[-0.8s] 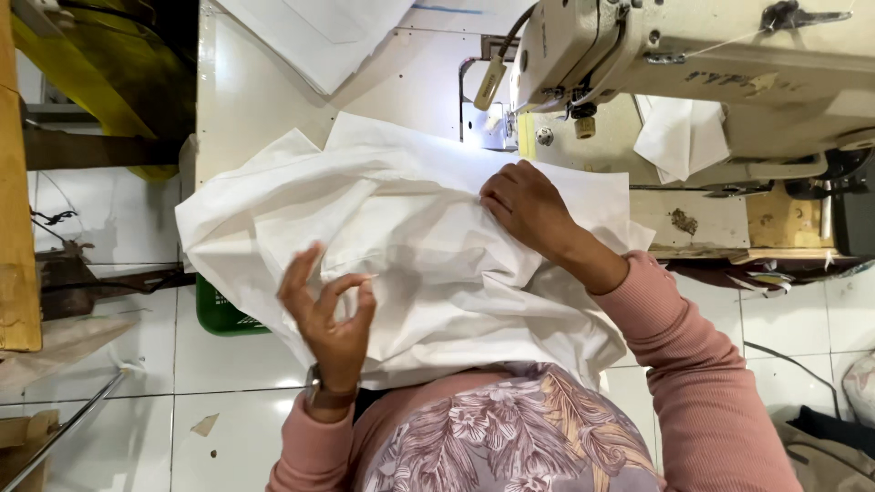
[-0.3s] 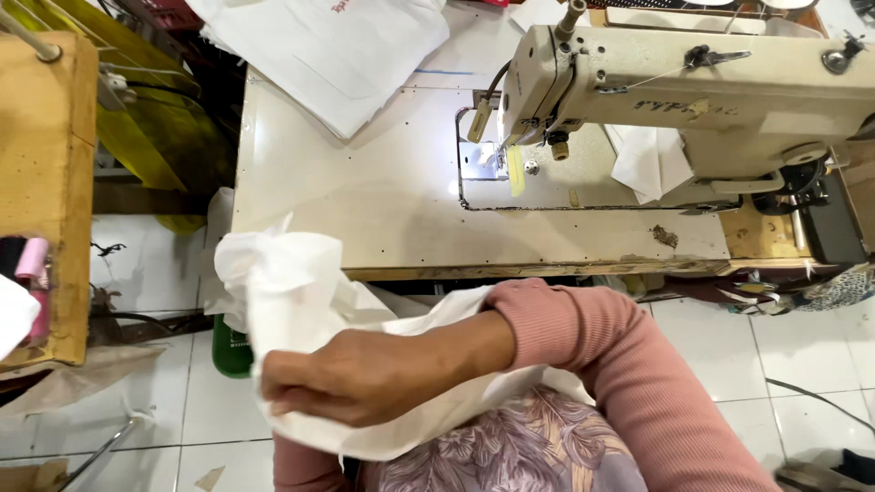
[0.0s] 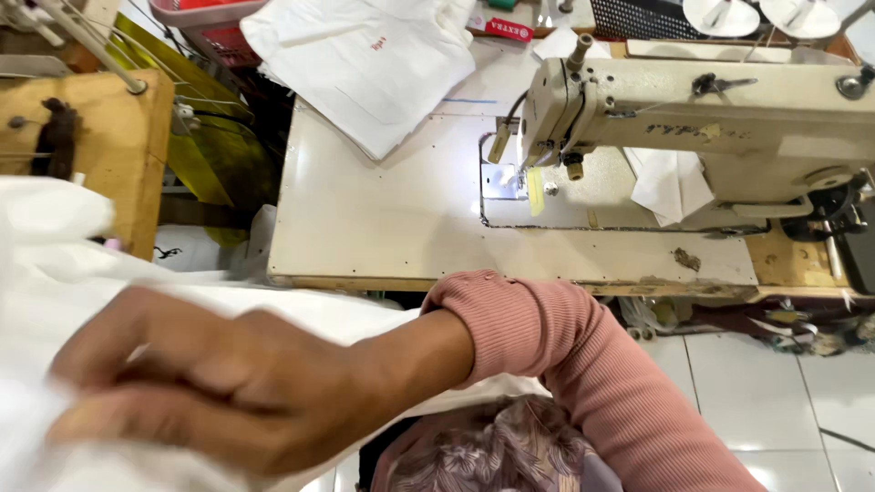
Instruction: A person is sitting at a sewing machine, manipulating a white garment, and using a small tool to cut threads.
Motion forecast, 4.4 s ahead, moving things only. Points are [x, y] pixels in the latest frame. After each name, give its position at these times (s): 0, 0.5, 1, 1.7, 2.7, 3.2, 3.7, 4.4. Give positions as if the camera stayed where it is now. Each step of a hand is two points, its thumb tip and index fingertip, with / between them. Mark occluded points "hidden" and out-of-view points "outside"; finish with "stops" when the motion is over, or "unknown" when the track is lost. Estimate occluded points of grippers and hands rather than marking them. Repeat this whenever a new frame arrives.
large white garment: [150, 321] [381, 257] [384, 241] [394, 262] [386, 262] [390, 266] [391, 264] [392, 258]
right hand: [157, 424]/[126, 407] [538, 258]/[535, 257] [490, 239]/[493, 241] [518, 261]/[520, 264] [509, 252]/[496, 254] [494, 267]/[502, 262] [500, 261]/[509, 254] [512, 284]/[516, 278]

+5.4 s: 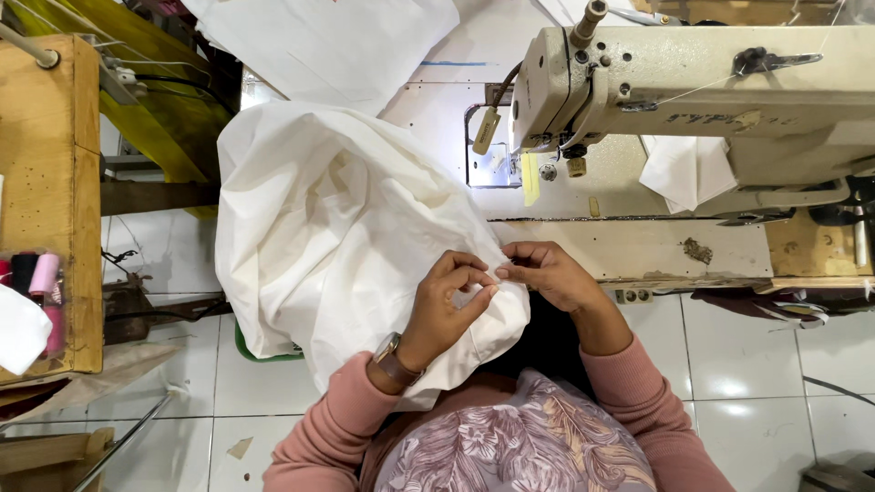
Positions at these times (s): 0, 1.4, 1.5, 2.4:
right hand: [493, 273]/[490, 259] [488, 292]/[488, 278] [489, 293]/[491, 277] [494, 281]/[494, 275]

